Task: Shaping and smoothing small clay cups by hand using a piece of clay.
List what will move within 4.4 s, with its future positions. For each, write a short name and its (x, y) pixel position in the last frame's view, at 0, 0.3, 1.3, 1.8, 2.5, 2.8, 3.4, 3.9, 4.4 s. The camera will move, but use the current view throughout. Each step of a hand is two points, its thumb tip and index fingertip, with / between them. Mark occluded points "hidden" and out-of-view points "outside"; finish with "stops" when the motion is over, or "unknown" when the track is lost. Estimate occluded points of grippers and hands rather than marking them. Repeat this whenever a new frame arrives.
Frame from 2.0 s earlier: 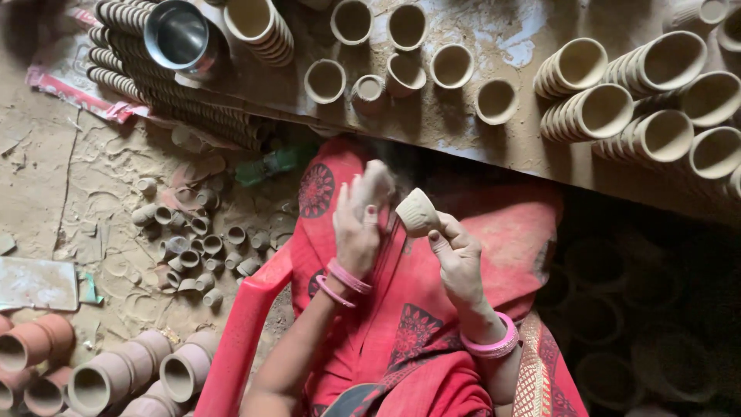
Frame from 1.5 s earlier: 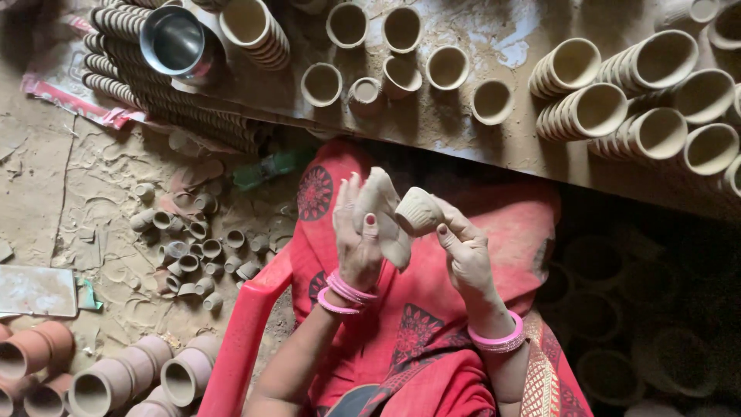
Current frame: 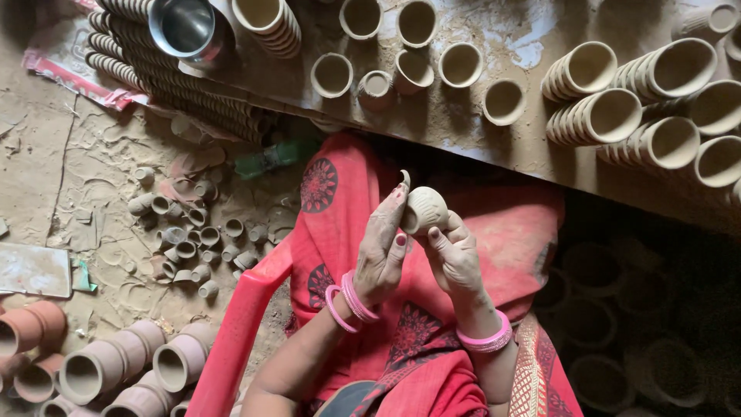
flat piece of clay: (403, 191) (402, 203) (400, 194) (396, 208) (394, 192) (390, 207) (400, 205) (400, 207) (406, 203)
small ribbed clay cup: (424, 211) (432, 205) (435, 206) (438, 205) (432, 211) (437, 208) stops
left hand: (400, 235)/(399, 193) (411, 243)/(410, 205) (420, 226)/(419, 192) (427, 235)/(424, 202) (400, 235)/(394, 195) (424, 242)/(421, 207) (428, 234)/(425, 202) (428, 237)/(424, 204) (423, 227)/(420, 197)

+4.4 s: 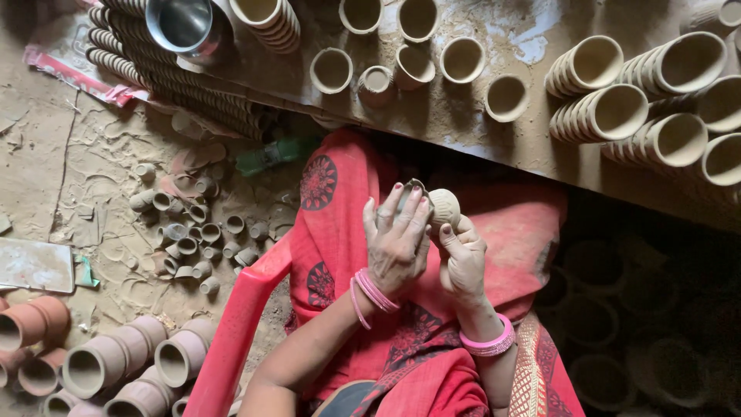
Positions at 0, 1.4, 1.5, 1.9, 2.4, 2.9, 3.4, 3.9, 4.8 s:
flat piece of clay: (410, 199) (396, 199) (391, 188) (396, 190) (404, 202) (373, 195) (379, 200) (386, 210) (417, 199)
small ribbed clay cup: (443, 208) (437, 198) (427, 198) (428, 198) (437, 206) (420, 213) (428, 213) (415, 216) (404, 237)
left hand: (426, 224)/(424, 193) (418, 225)/(417, 192) (415, 222)/(412, 186) (424, 227)/(419, 190) (424, 236)/(421, 195) (357, 192)/(374, 157) (363, 200)/(383, 166) (365, 202)/(392, 174) (382, 204)/(414, 198)
right hand: (446, 222)/(440, 209) (433, 220)/(430, 206) (432, 221)/(428, 207) (438, 216)/(432, 205) (438, 220)/(433, 207) (449, 219)/(431, 210) (458, 213)/(436, 199) (437, 237)/(432, 221) (395, 258)/(430, 216)

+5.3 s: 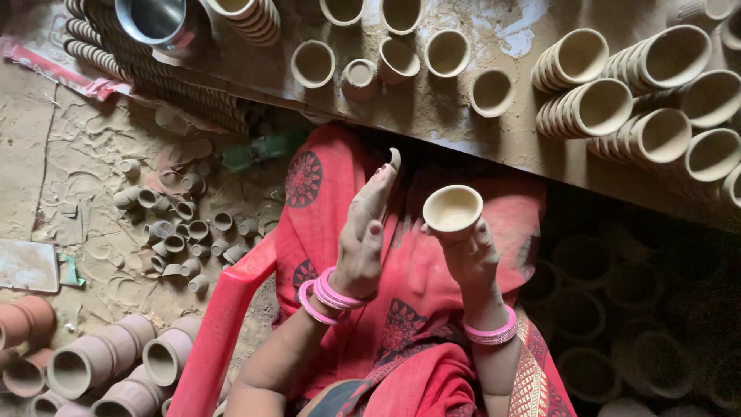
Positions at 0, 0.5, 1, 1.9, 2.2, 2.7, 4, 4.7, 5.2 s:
flat piece of clay: (387, 185) (436, 225) (478, 236) (490, 243) (477, 237) (479, 255) (481, 249) (343, 159) (317, 158)
small ribbed clay cup: (453, 213) hidden hidden hidden (477, 247) hidden hidden (447, 162) (445, 52)
left hand: (383, 228)/(393, 177) (476, 276)/(510, 245) (483, 262)/(506, 234) (494, 278)/(518, 257) (491, 239)/(499, 200) (489, 276)/(506, 251) (507, 289)/(530, 262) (336, 126)/(352, 115) (296, 122)/(314, 109)
right hand: (476, 228)/(452, 203) (484, 223)/(459, 209) (467, 237)/(465, 228) (476, 247)/(474, 240) (474, 242)/(471, 229) (471, 243)/(467, 237) (458, 249)/(458, 239) (450, 191)/(471, 139) (426, 82)/(456, 54)

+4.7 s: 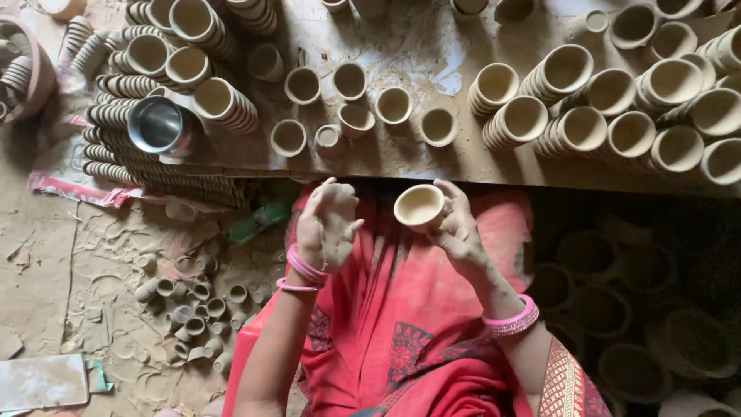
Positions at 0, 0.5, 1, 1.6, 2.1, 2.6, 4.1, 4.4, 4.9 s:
flat piece of clay: (336, 220) (314, 223) (324, 224) (330, 224) (331, 227) (330, 225) (327, 229) (333, 226) (356, 244)
small ribbed clay cup: (419, 207) (401, 108) (390, 99) (414, 74) hidden hidden (381, 42) stops
small clay cup: (394, 105) (394, 105) (390, 119) (411, 93) hidden hidden hidden hidden hidden
small ribbed clay cup: hidden (370, 4) (370, 4) (370, 4) (370, 4) (361, 15) (363, 96) (352, 180) (340, 212)
left hand: (325, 195)/(337, 183) (292, 197)/(306, 183) (302, 199)/(316, 187) (308, 200)/(321, 187) (308, 204)/(322, 191) (308, 205)/(321, 192) (303, 210)/(317, 195) (305, 204)/(328, 189) (331, 210)/(355, 195)
right hand: (428, 230)/(438, 184) (393, 145)/(411, 120) (393, 136)/(401, 109) (399, 97)/(423, 58) (435, 82)/(468, 34) (373, 50)/(378, 6) (418, 141)/(413, 138) (412, 195)/(398, 199) (399, 224)/(373, 220)

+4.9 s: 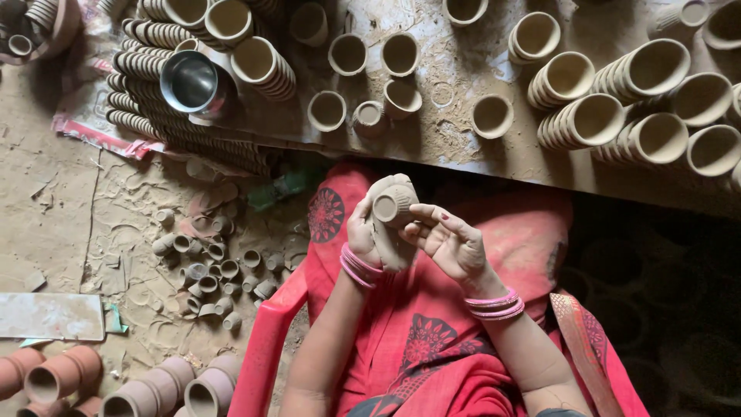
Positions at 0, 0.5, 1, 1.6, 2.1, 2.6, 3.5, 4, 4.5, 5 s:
flat piece of clay: (393, 229) (394, 212) (404, 209) (394, 207) (365, 217) (344, 212) (442, 235) (427, 264) (444, 242) (415, 215)
small ribbed clay cup: (395, 205) (401, 222) (410, 238) (400, 252) (448, 249) (414, 248) hidden hidden (453, 226) hidden
left hand: (368, 191)/(396, 177) (367, 196)/(393, 176) (375, 200)/(399, 178) (362, 205)/(394, 182) (338, 219)/(359, 191) (333, 243)/(339, 192) (458, 263)/(466, 236) (416, 257)/(401, 214) (432, 187)/(448, 176) (437, 200)/(414, 178)
right hand: (445, 215)/(416, 208) (440, 241)/(421, 228) (419, 257)/(433, 244) (406, 280)/(415, 231) (462, 223)/(421, 244) (416, 229)/(391, 253) (431, 254)/(439, 248) (451, 235)/(436, 235) (450, 217)/(446, 204) (433, 227)/(431, 218)

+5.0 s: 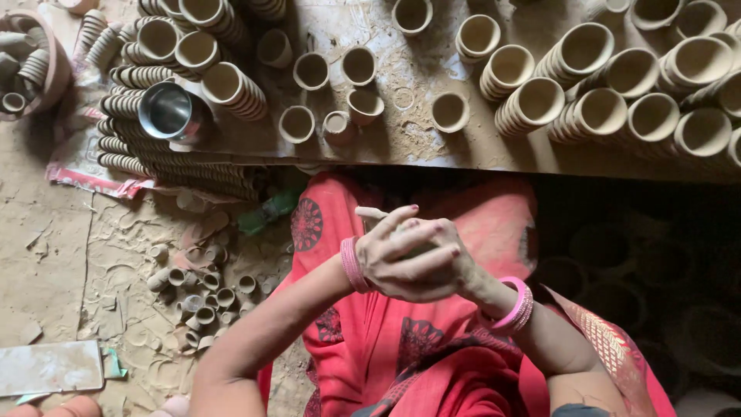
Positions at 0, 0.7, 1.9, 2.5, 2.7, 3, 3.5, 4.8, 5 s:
flat piece of clay: (396, 229) (392, 255) (404, 239) (406, 231) (409, 239) (404, 264) (401, 221) (408, 234) (408, 248)
small ribbed clay cup: hidden hidden (397, 263) (400, 270) (400, 272) (407, 262) (418, 247) (429, 215) (429, 230)
left hand: (414, 213)/(393, 197) (423, 247)/(428, 219) (405, 238)/(404, 211) (408, 233)/(412, 209) (394, 211)/(400, 189) (415, 231)/(415, 204) (391, 201)/(401, 190) (429, 246)/(434, 222) (432, 259)/(437, 232)
right hand: (413, 239)/(411, 232) (408, 246)/(409, 235) (393, 260)/(410, 255) (403, 257)/(405, 252) (396, 266)/(409, 258) (404, 252)/(407, 246) (432, 221)/(407, 227) (432, 195)/(418, 195) (441, 211)/(424, 204)

